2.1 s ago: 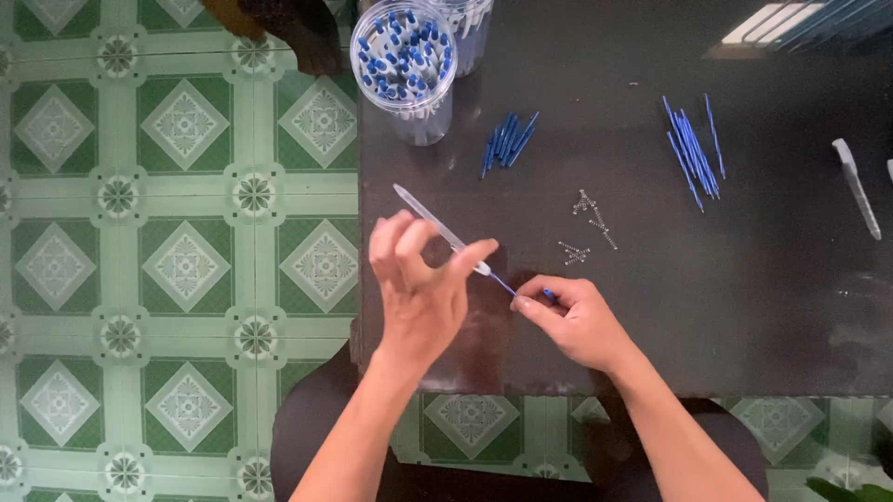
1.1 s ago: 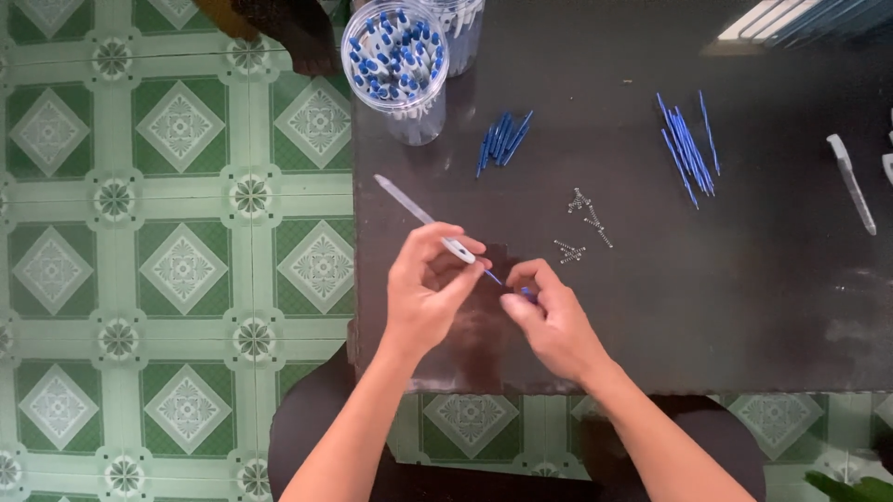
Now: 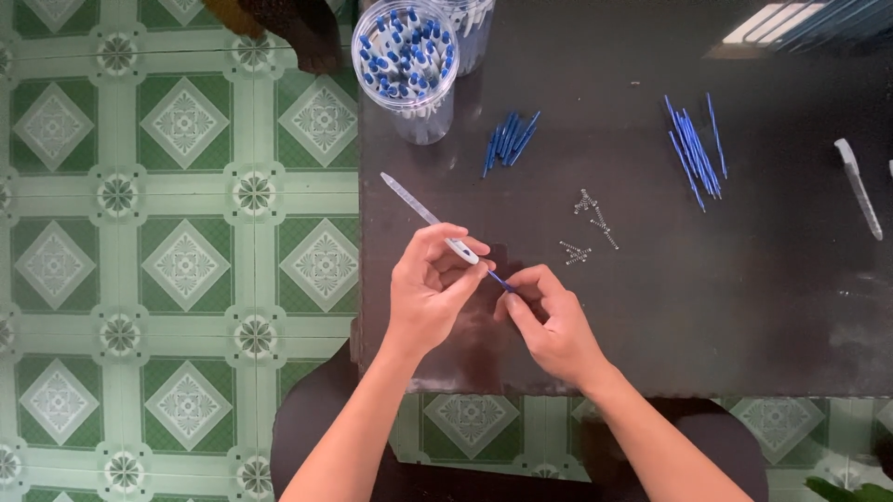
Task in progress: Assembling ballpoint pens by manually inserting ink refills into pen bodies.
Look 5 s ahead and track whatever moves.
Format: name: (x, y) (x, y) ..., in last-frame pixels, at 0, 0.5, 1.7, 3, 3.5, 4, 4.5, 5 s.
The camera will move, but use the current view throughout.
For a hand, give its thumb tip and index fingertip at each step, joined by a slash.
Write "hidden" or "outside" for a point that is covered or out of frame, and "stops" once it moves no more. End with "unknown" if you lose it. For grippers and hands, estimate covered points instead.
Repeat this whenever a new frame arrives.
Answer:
clear pen barrel: (428, 218) (460, 237) (479, 249) (440, 20) hidden hidden hidden hidden
clear pen barrel: (858, 188) (858, 188) (858, 188) (858, 188) (858, 188) (854, 188) (512, 260) (445, 228)
blue ink refill: (717, 135) (717, 135) (717, 135) (717, 135) (717, 135) (717, 135) (717, 135) (747, 98)
left hand: (483, 269)/(467, 234) (506, 290)/(503, 259) (501, 289)/(472, 218) (471, 262)/(455, 225) (472, 262)/(466, 230) (479, 267)/(480, 251) (501, 278)/(507, 279) (449, 246)/(467, 247)
right hand: (512, 298)/(507, 292) (510, 291)/(511, 293) (522, 296)/(524, 281) outside/(503, 28) (701, 121)/(691, 108) (867, 216)/(869, 217) (650, 212)/(629, 216) (753, 104)/(754, 107)

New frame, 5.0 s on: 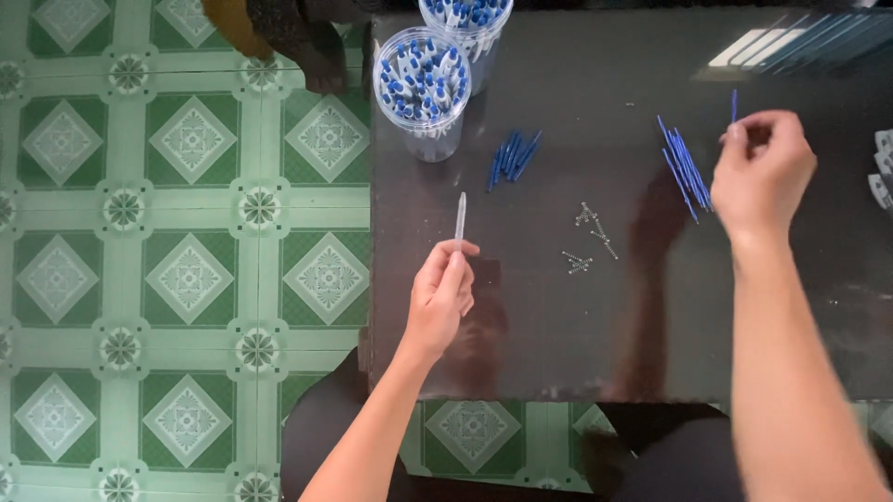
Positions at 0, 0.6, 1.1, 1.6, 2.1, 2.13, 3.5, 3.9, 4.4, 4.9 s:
clear pen barrel: (459, 237) (490, 273) (467, 259) (496, 278) (502, 283) (504, 285) (478, 262) (469, 256) (431, 254) (371, 236)
blue ink refill: (734, 119) (504, 268) (491, 263) (514, 291) (516, 295) (518, 295) (522, 298) (523, 298) (496, 278) (454, 246)
small metal spring: hidden hidden (600, 256) (546, 279) (538, 287) (538, 288) hidden hidden hidden hidden
left hand: (460, 255)/(477, 257) (508, 285)/(512, 282) (489, 272)/(486, 270) (510, 299)/(508, 291) (516, 300)/(514, 294) (516, 299)/(514, 295) (504, 282)/(491, 270) (500, 287)/(488, 268) (479, 270)/(474, 263) (418, 238)/(408, 232)
right hand: (740, 124)/(741, 127) (511, 309)/(517, 313) (604, 260)/(615, 256) (562, 274)/(558, 260) (533, 294)/(530, 281) (531, 294)/(527, 284) (517, 303)/(513, 300) (523, 309)/(507, 291) (500, 286)/(498, 272) (535, 191)/(531, 190)

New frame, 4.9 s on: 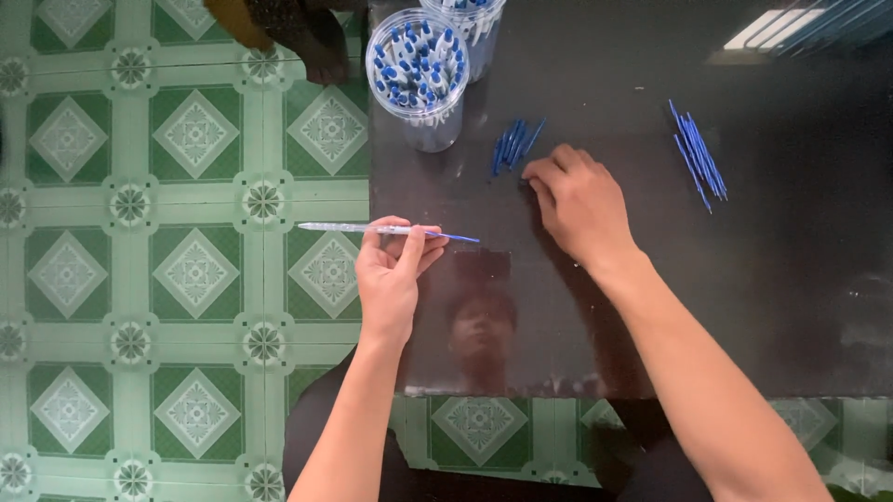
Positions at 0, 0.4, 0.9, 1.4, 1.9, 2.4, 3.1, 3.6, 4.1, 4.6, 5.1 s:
clear pen barrel: (363, 227) (377, 229) (397, 229) (412, 236) (412, 242) (445, 256) (468, 265) stops
blue ink refill: (449, 237) (460, 250) (482, 263) (487, 269) (492, 266) hidden hidden hidden hidden hidden hidden
dark blue pen plunger: (527, 173) (523, 277) (516, 284) (509, 281) (508, 278) (512, 282) (524, 286) (522, 291) (525, 289) (528, 280) (523, 280)
left hand: (415, 229)/(404, 223) (427, 235)/(416, 230) (446, 243)/(437, 234) (466, 255)/(458, 246) (473, 255)/(467, 245) (498, 279)/(501, 272) (501, 279)/(495, 264) (495, 280)/(492, 260) (499, 278)/(494, 258) stops
right hand: (536, 179)/(531, 178) (530, 294)/(532, 282) (532, 290)/(512, 285) (534, 286)/(517, 280) (531, 285)/(515, 284) (529, 292)/(519, 284) (525, 290)/(524, 283) (523, 296)/(524, 286) (524, 297)/(520, 287) (533, 287)/(525, 283) (526, 286)/(521, 282)

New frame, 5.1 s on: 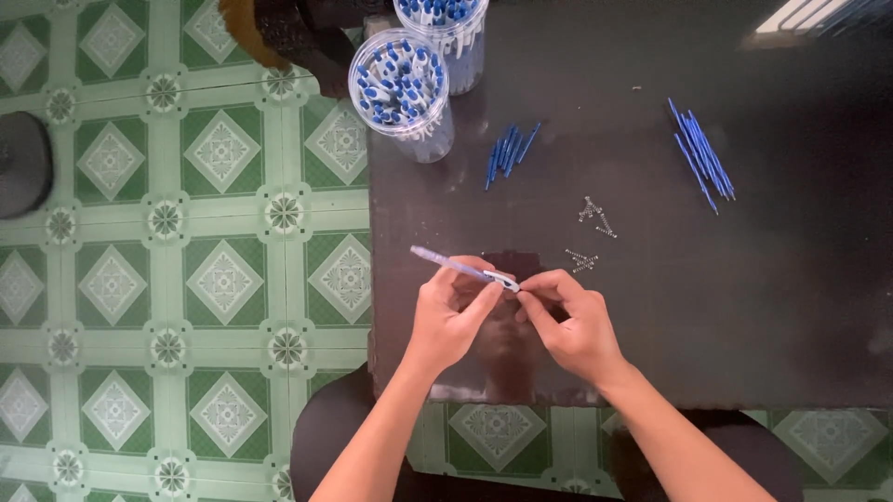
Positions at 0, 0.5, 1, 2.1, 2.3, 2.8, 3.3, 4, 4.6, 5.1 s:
clear pen barrel: (465, 269) (362, 174) hidden (410, 33) stops
bunch of clear pen barrels: hidden outside outside (771, 121) (774, 126) (785, 138) (785, 138) (785, 138) (785, 138) (760, 128)
clear pen barrel: hidden hidden hidden hidden hidden (791, 128) (511, 303) (465, 261) stops
bunch of blue ink refills: (702, 155) (702, 155) (702, 155) (702, 155) (702, 155) (702, 155) (702, 155) (701, 148) (591, 120) (594, 137)
left hand: (498, 285)/(493, 269) (337, 190)/(349, 176) unknown
right hand: (524, 295)/(519, 291) (532, 294)/(524, 294) (592, 271)/(590, 276) (744, 153)/(762, 121) (753, 147)/(768, 125) (803, 123)/(799, 130) (526, 365)/(512, 350) (702, 157)/(721, 139) (598, 140)/(599, 130) (714, 147)/(739, 110)

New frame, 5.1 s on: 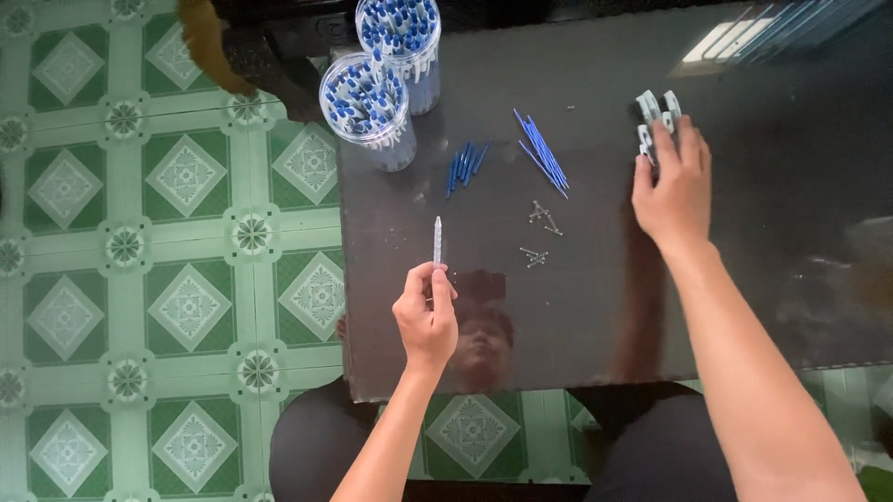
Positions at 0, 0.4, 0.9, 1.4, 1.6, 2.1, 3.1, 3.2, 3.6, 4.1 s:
bunch of clear pen barrels: (661, 137) (632, 140) (632, 147) stops
clear pen barrel: (437, 259) (431, 259) (432, 265) (446, 270) (460, 272) (430, 269) (412, 269) (409, 269) (429, 281) (447, 284)
small metal spring: hidden hidden (552, 228) (558, 237) (529, 262) (441, 261) (449, 274) (447, 275) (453, 279) (479, 298)
blue ink refill: (540, 166) (540, 166) (540, 166) (540, 166) (540, 166) (540, 166) (541, 166) (535, 174) (496, 290) (513, 292)
left hand: (435, 275)/(446, 272) (431, 273)/(445, 270) (434, 275)/(444, 275) (446, 283)/(458, 280) (451, 289)/(467, 290) (440, 295)/(445, 298) (444, 279)/(446, 279) (442, 278)/(444, 278) (450, 291)/(453, 288) (478, 302)/(481, 299)
right hand: (639, 156)/(654, 125) (614, 168)/(628, 158) (560, 237)/(562, 234) (566, 253)/(564, 242) (540, 270)/(524, 259) (515, 292)/(517, 283) (563, 203)/(571, 199) (566, 200)/(570, 202) (541, 296)/(541, 296) (497, 297)/(486, 293)

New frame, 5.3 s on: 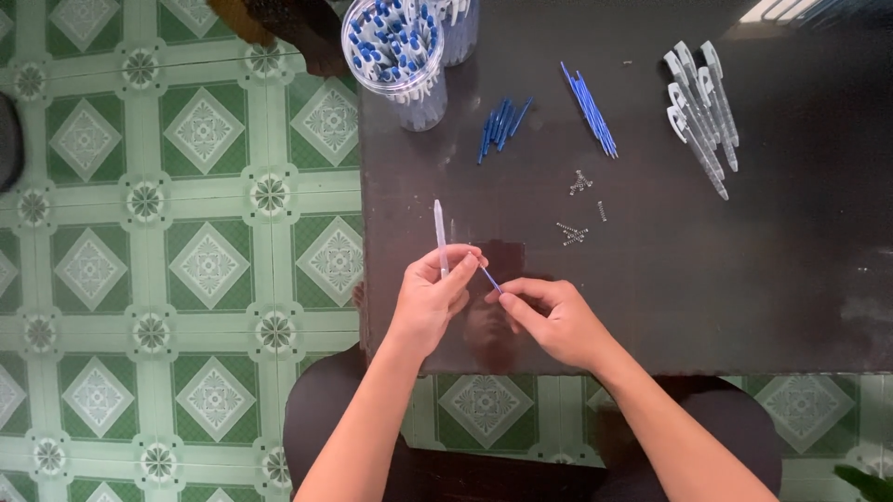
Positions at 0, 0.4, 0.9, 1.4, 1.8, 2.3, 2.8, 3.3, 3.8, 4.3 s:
clear pen barrel: (441, 243) (455, 243) (433, 232) (486, 251) (472, 251) (434, 248) (361, 218) stops
small metal spring: (477, 261) (495, 266) hidden hidden hidden hidden hidden hidden hidden hidden
blue ink refill: (491, 280) (502, 279) (486, 288) (511, 292) (482, 276) (450, 258) (420, 241) stops
left hand: (474, 256)/(479, 252) (474, 264)/(486, 250) (437, 245)/(442, 225) (499, 287)/(492, 255) (505, 287)/(498, 262) (483, 266)/(468, 251) (412, 234)/(392, 221) stops
right hand: (507, 295)/(488, 305) (510, 290)/(493, 297) (499, 302)/(487, 312) (510, 300)/(520, 283) (509, 293)/(508, 281) (490, 274)/(485, 272) (536, 132)/(528, 129) (515, 132)/(530, 131) (514, 142)/(528, 139) (524, 145)/(540, 125)

